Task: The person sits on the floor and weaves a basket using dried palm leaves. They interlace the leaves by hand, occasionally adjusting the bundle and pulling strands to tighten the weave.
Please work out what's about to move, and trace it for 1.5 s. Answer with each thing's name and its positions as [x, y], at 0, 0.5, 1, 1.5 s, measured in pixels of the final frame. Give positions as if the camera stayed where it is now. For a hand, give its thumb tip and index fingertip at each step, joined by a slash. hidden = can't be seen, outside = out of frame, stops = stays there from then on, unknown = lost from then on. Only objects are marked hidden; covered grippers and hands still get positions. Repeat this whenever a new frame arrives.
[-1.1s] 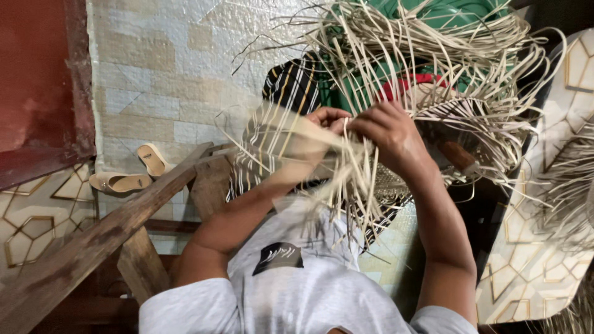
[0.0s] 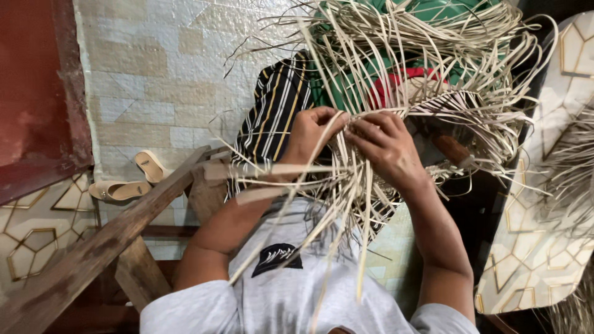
left hand: [352, 118]/[346, 122] [352, 117]/[346, 126] [351, 120]/[351, 120] [325, 121]/[332, 122]
right hand: [351, 139]/[349, 138] [362, 130]/[354, 120] [366, 118]/[366, 114] [363, 111]/[352, 104]

